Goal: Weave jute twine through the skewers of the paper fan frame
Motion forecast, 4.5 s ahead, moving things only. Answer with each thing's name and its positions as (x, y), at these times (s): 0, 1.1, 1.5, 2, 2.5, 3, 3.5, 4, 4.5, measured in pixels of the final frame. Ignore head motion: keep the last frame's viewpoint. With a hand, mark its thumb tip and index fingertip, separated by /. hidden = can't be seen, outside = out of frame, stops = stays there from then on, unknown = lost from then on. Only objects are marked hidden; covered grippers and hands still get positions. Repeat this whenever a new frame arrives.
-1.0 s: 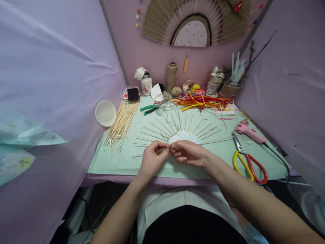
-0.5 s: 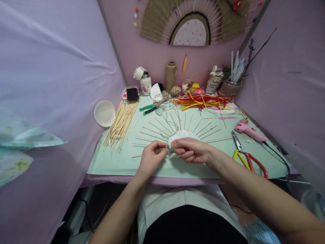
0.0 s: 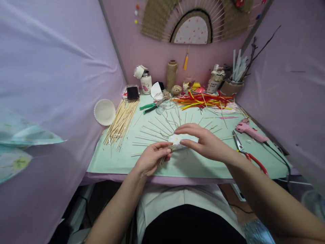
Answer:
jute twine tassel: (165, 156) (167, 155) (166, 161) (168, 165) (173, 167) (174, 160) (173, 167) (189, 184) (190, 175)
left hand: (173, 150)/(171, 145) (172, 145)/(172, 144) (175, 152)/(181, 155) (173, 147)/(174, 148) (172, 145)/(171, 139) (178, 161)/(177, 153) (181, 144)/(179, 154) (187, 176)/(196, 165) (187, 172)/(195, 164)
right hand: (180, 141)/(174, 136) (175, 149)/(173, 150) (176, 151)/(175, 152) (177, 160)/(176, 160) (182, 162)/(180, 163) (183, 160)/(179, 162) (185, 161)/(182, 163) (194, 171)/(190, 168) (189, 165)/(185, 164)

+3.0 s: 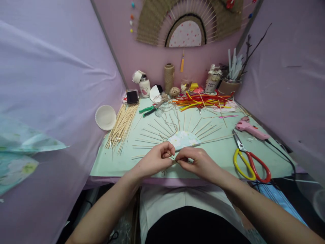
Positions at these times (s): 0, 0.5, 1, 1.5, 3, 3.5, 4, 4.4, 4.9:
jute twine tassel: (172, 161) (171, 168) (185, 184) (186, 176) (188, 184) (187, 187) (178, 157) (169, 149) (177, 151)
left hand: (175, 162)/(174, 155) (178, 145)/(176, 155) (182, 177)/(191, 165) (183, 173)/(191, 165) unknown
right hand: (181, 161)/(177, 163) (183, 162)/(180, 164) (190, 172)/(187, 169) (185, 166)/(182, 165) (179, 167)/(179, 174) (183, 172)/(182, 178) (189, 161)/(189, 163) (185, 159)/(185, 160) (185, 157)/(184, 158)

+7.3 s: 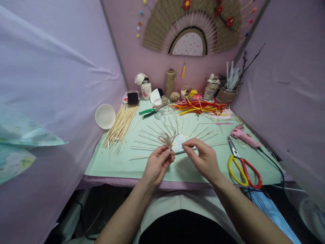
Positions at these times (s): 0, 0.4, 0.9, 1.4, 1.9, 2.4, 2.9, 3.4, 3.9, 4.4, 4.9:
jute twine tassel: (168, 142) (171, 143) (171, 137) (170, 142) (170, 142) (167, 142) (165, 154) (198, 170) (187, 162) stops
left hand: (170, 149)/(168, 147) (173, 152)/(170, 151) (172, 147)/(168, 143) (171, 145)/(169, 147) (171, 146)/(169, 147) (172, 148)/(168, 146) (172, 153)/(170, 152) (173, 159)/(172, 159) (188, 160)/(184, 156) (190, 161)/(185, 158) (189, 158)/(185, 158)
right hand: (188, 147)/(185, 148) (175, 150)/(174, 152) (172, 143)/(173, 146) (171, 146)/(174, 149) (172, 146)/(173, 150) (173, 145)/(173, 147) (176, 156)/(174, 155) (197, 154)/(197, 160) (190, 151)/(187, 150) (192, 159)/(188, 158) (193, 159)/(189, 158)

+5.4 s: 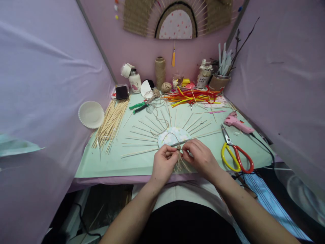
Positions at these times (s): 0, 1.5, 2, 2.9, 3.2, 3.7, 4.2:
left hand: (181, 152)/(176, 152) (182, 151)/(180, 153) (182, 153)/(180, 155) (183, 153)/(182, 154) (183, 152)/(186, 158) (181, 152)/(185, 156) (180, 156)/(179, 165)
right hand: (185, 149)/(184, 153) (184, 151)/(183, 152) (182, 150)/(182, 154) (186, 143)/(184, 147) (182, 149)/(183, 153) (184, 154)/(180, 152) (184, 156)/(182, 155)

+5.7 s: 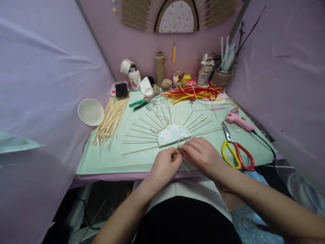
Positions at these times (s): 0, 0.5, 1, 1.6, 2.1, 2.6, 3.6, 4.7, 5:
jute twine tassel: (182, 159) (183, 156) (183, 157) (181, 158) (182, 164) (185, 171) (175, 178) (173, 171) (178, 167)
left hand: (180, 154)/(178, 163) (180, 154)/(180, 163) (180, 154)/(181, 163) (182, 152)/(184, 158) (184, 154)/(185, 163) (190, 170)/(185, 184) (186, 166)/(177, 181) (176, 154)/(171, 169) (174, 150)/(190, 170)
right hand: (183, 151)/(182, 152) (185, 151)/(184, 154) (187, 146)/(187, 152) (182, 146)/(178, 145) (183, 151)/(176, 150) (188, 172)/(188, 168) (185, 174)/(187, 167) (182, 158)/(179, 154) (182, 151)/(180, 149)

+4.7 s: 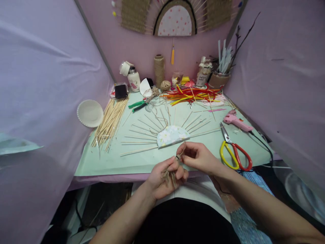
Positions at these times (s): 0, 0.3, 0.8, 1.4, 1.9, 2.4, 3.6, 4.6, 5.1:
jute twine tassel: (172, 171) (177, 168) (178, 158) (177, 157) (161, 134) (159, 134) (158, 137) stops
left hand: (175, 155)/(170, 170) (173, 151)/(189, 171) (175, 154)/(179, 158) (178, 148)/(179, 149) (165, 128)/(161, 130) (162, 128)/(158, 124) (162, 130)/(160, 132) stops
right hand: (181, 159)/(178, 155) (180, 152)/(179, 150) (184, 147)/(183, 148) (179, 145)/(175, 144) (167, 131)/(167, 134) (164, 127)/(165, 130) (163, 129)/(164, 129) (163, 131)/(164, 132) (163, 132)/(165, 132)

